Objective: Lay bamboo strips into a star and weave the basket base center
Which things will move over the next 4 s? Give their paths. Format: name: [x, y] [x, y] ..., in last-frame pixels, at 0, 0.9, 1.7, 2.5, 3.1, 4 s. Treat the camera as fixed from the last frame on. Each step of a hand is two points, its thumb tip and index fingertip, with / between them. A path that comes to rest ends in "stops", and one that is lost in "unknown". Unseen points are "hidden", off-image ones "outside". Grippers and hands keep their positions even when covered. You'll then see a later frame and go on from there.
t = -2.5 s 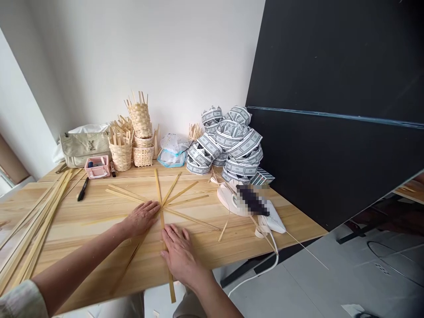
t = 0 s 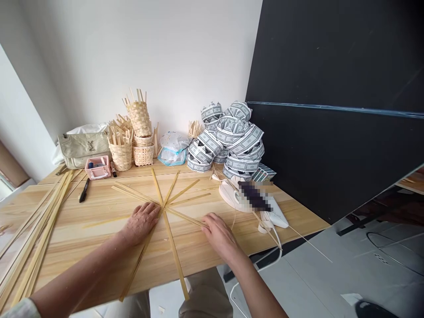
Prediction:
long bamboo strip: [157, 219] [158, 222] [157, 222] [156, 223] [154, 224] [145, 228]
right hand: [205, 226]/[200, 225] [158, 234]/[161, 216] [177, 225]/[174, 214] [175, 213]/[172, 215] [173, 213]/[170, 216] [157, 222]/[158, 213]

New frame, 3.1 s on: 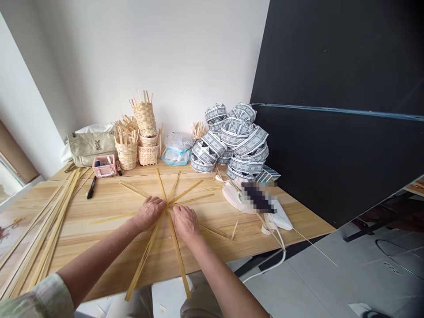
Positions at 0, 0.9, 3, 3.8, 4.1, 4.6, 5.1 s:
long bamboo strip: [158, 222] [150, 225] hidden hidden hidden hidden hidden
long bamboo strip: hidden [166, 221] [193, 220] [234, 219] stops
right hand: [177, 212]/[174, 215] [162, 220]/[163, 211] [188, 212]/[186, 203] [232, 217]/[224, 205] [229, 214]/[220, 208] [179, 214]/[177, 205] [176, 215]/[176, 206]

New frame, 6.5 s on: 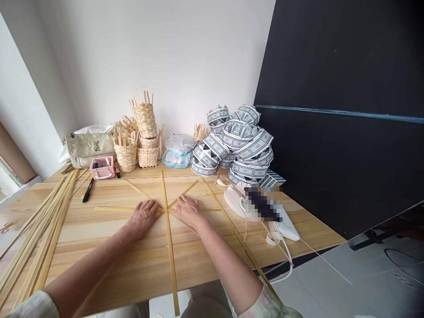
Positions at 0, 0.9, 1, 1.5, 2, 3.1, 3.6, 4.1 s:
left hand: [157, 213]/[161, 207] [160, 215]/[166, 208] [161, 217]/[167, 210] [163, 222]/[168, 214] stops
right hand: [175, 205]/[175, 200] [183, 304]/outside [176, 304]/[171, 315] [170, 295]/outside [186, 244]/[185, 227] [188, 219]/[190, 208] [190, 220]/[190, 209] [177, 220]/[174, 207]

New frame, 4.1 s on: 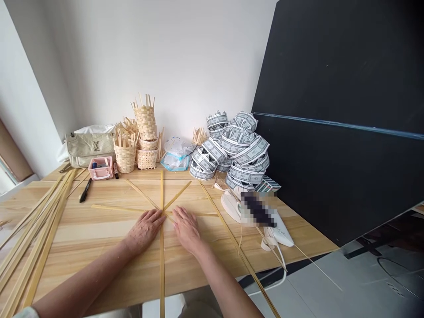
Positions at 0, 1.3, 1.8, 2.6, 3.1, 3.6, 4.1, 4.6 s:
long bamboo strip: [227, 228] [227, 228] [227, 228] [227, 228] [227, 228] [224, 225] [228, 226] [201, 232]
left hand: [159, 225]/[166, 218] [156, 220]/[163, 215] [129, 246]/[140, 240] [158, 220]/[163, 218] [160, 220]/[165, 218] [161, 219]/[165, 220] [160, 218]/[164, 220] [161, 216]/[162, 221]
right hand: [174, 222]/[172, 210] [159, 210]/[158, 203] [164, 210]/[157, 202] [170, 212]/[159, 198] [170, 211]/[159, 198] [198, 200]/[191, 197] [226, 223]/[224, 220] [197, 213]/[197, 202]

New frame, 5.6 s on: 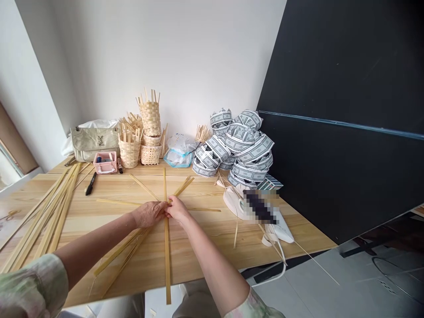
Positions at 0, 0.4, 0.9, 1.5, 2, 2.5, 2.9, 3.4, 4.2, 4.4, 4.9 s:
left hand: [166, 213]/[169, 207] [163, 210]/[171, 205] [162, 212]/[169, 208] [161, 212]/[170, 209] [159, 213]/[171, 208] [158, 214]/[170, 208] [161, 213]/[171, 211] [163, 218]/[170, 209] stops
right hand: [163, 209]/[164, 198] [167, 207]/[165, 204] [183, 224]/[174, 218] [175, 207]/[171, 197] [169, 202]/[166, 195] [168, 202]/[165, 194] [168, 201]/[166, 194] [168, 203]/[167, 193] [164, 217]/[167, 192] [164, 216]/[167, 192] unknown

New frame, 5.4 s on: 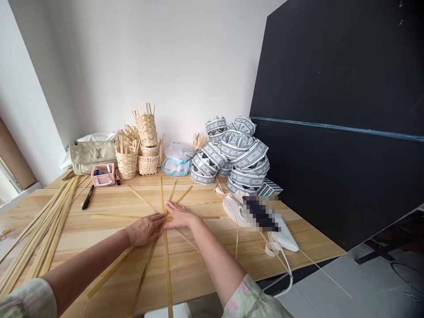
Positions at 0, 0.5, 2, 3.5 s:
right hand: [162, 228]/[164, 204] [161, 226]/[165, 204] [162, 224]/[166, 203] [199, 264]/[190, 239]

